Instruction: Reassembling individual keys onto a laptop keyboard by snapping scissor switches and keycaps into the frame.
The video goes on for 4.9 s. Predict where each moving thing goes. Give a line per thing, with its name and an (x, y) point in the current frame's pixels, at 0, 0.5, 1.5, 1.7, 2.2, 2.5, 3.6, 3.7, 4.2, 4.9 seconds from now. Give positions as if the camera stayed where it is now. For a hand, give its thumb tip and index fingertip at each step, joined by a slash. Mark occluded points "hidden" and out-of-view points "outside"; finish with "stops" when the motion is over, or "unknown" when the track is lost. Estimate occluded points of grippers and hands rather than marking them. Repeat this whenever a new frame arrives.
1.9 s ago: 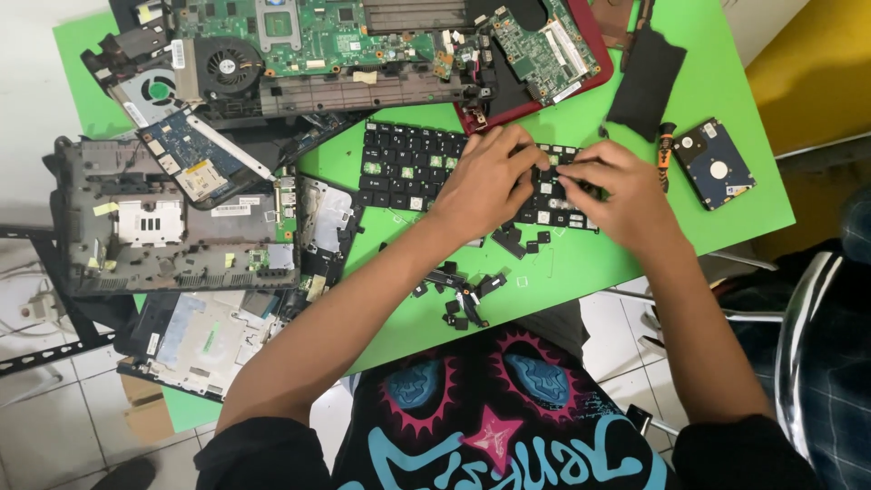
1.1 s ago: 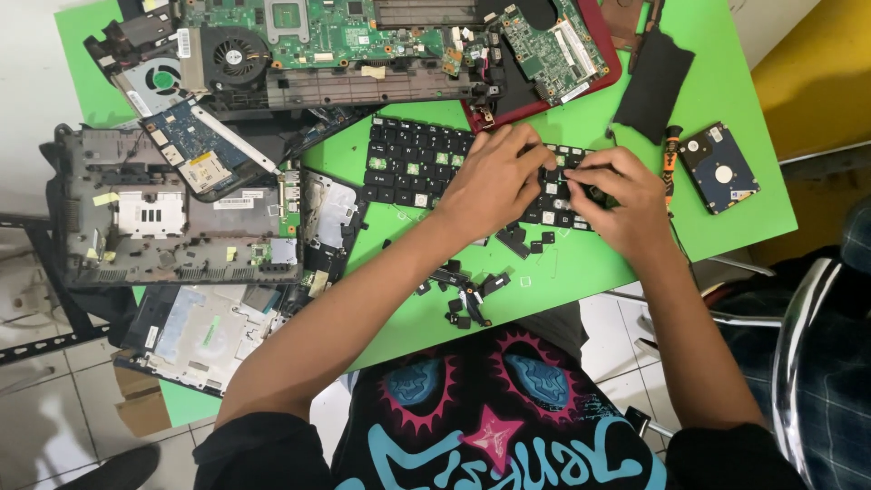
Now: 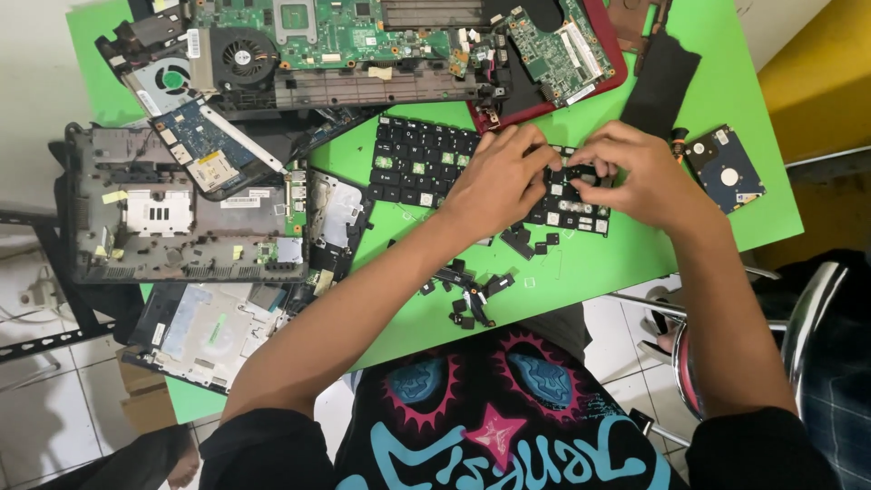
left hand: (540, 178)/(546, 167) (541, 180)/(547, 167) (541, 175)/(538, 174) (540, 176)/(536, 173) (540, 178)/(552, 168) (542, 183)/(558, 181) (548, 173)/(560, 183) (548, 174)/(557, 185) (552, 181)/(557, 186) (541, 164)/(556, 154)

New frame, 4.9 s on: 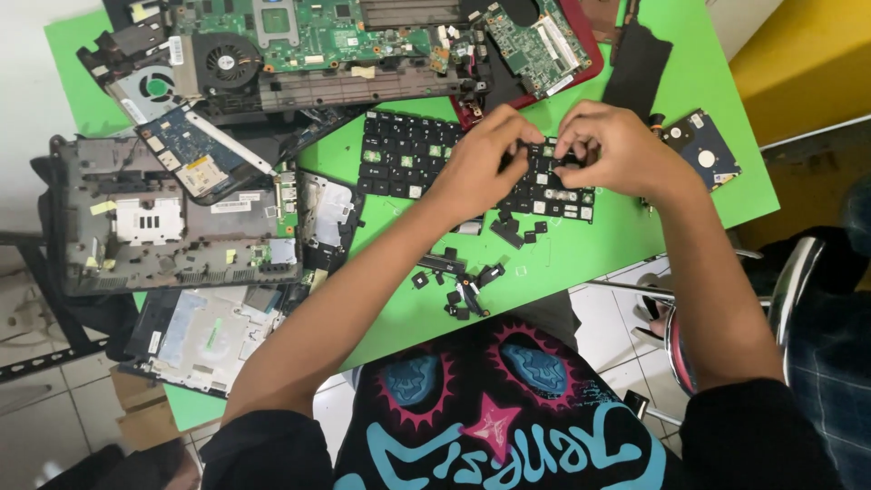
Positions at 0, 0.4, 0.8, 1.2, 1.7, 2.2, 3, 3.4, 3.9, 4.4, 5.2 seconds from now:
small black square keycap: (557, 163) (592, 217) (587, 214) (586, 211) (585, 215) (528, 240) hidden hidden hidden hidden hidden
small black square keycap: hidden hidden hidden hidden hidden hidden (514, 224) (555, 210) (590, 206) (581, 215) (585, 214)
left hand: (524, 155)/(538, 144) (527, 166)/(541, 156) (529, 165)/(533, 159) (527, 165)/(530, 160) (526, 163)/(538, 156) stops
right hand: (559, 179)/(563, 156) (595, 230)/(591, 216) (596, 223)/(596, 211) (592, 220)/(598, 212) (586, 229)/(594, 224) (537, 244)/(527, 236) (521, 231)/(508, 218) (558, 219)/(561, 207) (595, 215)/(594, 195) (584, 226)/(583, 204) (584, 219)/(587, 213)

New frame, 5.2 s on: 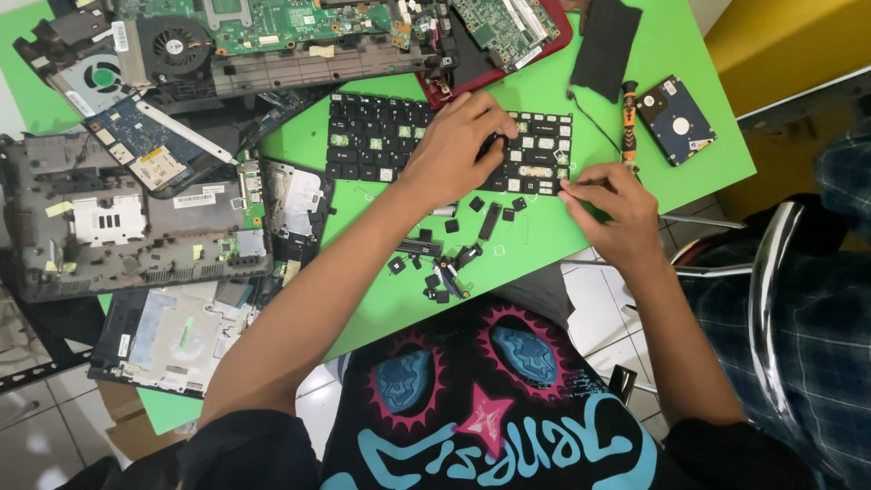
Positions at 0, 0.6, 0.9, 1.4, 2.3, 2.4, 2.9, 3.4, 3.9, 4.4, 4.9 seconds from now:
right hand: (561, 194)/(564, 187) (565, 193)/(564, 188) (565, 192)/(562, 182) (562, 198)/(557, 187) (566, 195)/(559, 183) (568, 194)/(562, 184) (581, 190)/(566, 178) (575, 199)/(577, 183) (576, 201)/(569, 177) (566, 202)/(561, 187) (564, 200)/(562, 187)

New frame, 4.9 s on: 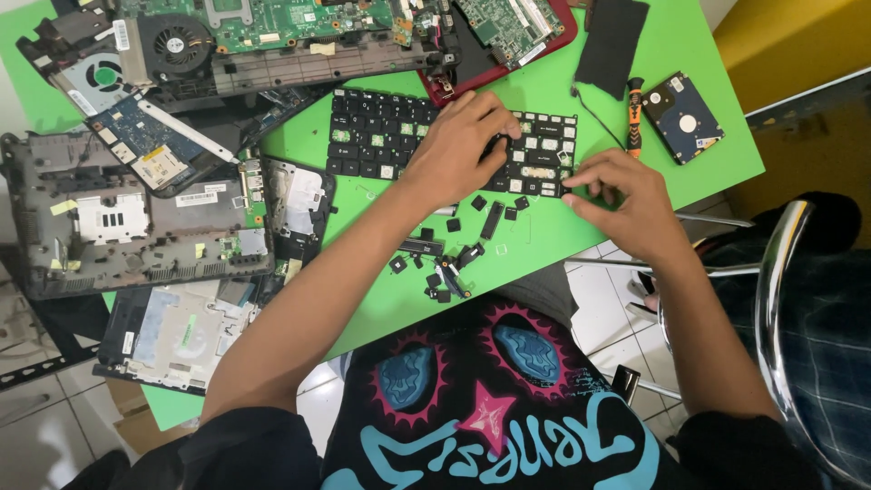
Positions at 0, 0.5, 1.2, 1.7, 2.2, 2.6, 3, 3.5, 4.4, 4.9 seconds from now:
left hand: (502, 141)/(514, 135) (501, 143)/(513, 137) (500, 143)/(513, 136) (504, 142)/(508, 140) (509, 149)/(515, 143) (548, 188)/(549, 186) (554, 181)/(549, 179) (551, 183)/(551, 181) (555, 182)/(553, 176) (561, 189)/(554, 178)
right hand: (567, 200)/(565, 186) (563, 198)/(567, 197) (564, 219)/(565, 206) (570, 196)/(569, 185) (570, 194)/(570, 190) (570, 193)/(568, 187) (568, 195)/(570, 190) stops

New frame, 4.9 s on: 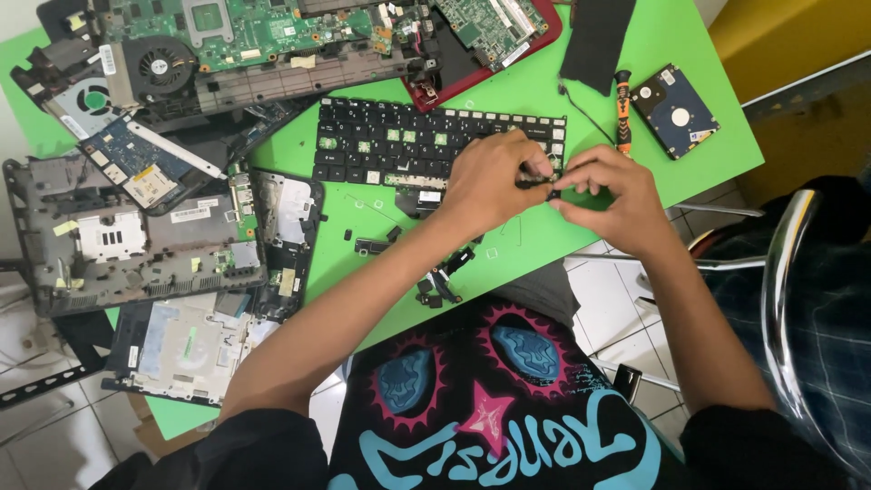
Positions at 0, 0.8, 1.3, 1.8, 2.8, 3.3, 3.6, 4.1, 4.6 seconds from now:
small black square keycap: (554, 195) (554, 192) (553, 190) (553, 187) (554, 185) (516, 193) stops
left hand: (549, 190)/(542, 178) (547, 190)/(546, 176) (542, 190)/(543, 177) (538, 184)/(539, 177) (547, 183)/(543, 166) (486, 174)/(490, 158) (487, 176)/(487, 161) stops
right hand: (557, 202)/(560, 187) (558, 193)/(559, 185) (558, 195)/(558, 185) (559, 190)/(567, 189) (565, 194)/(560, 182) (522, 200)/(513, 184) (521, 206)/(516, 186) (522, 202)/(522, 191) (516, 203)/(507, 190)

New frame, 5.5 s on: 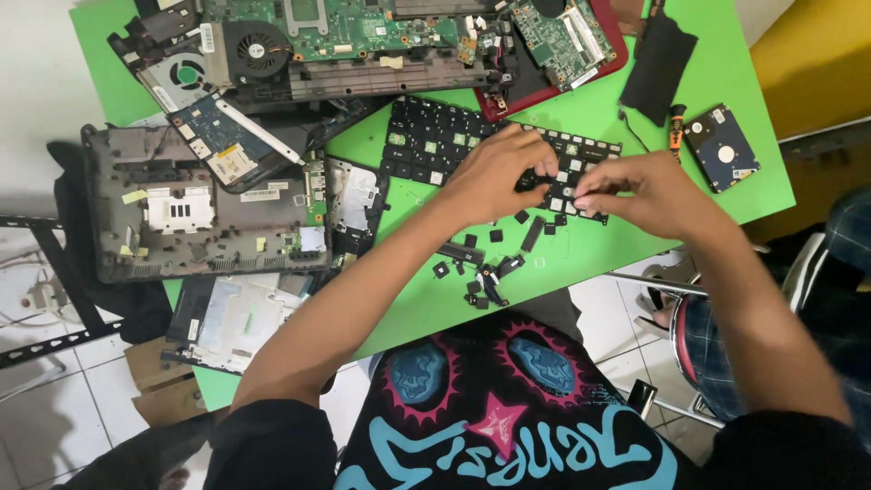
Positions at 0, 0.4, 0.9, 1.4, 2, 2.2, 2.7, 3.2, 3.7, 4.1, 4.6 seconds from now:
small black square keycap: (576, 200) (553, 198) (557, 203) (558, 202) (556, 201) (555, 201) (555, 200) (557, 204) (556, 201) (557, 202) hidden
right hand: (582, 208)/(575, 199) (563, 203)/(557, 196) (559, 208)/(562, 197) (556, 206)/(560, 196) (559, 205)/(561, 202) (555, 209)/(557, 207) (554, 206)/(562, 203) (559, 213)/(560, 197) (561, 222)/(562, 220) (573, 210)/(564, 206) (606, 219)/(609, 194)

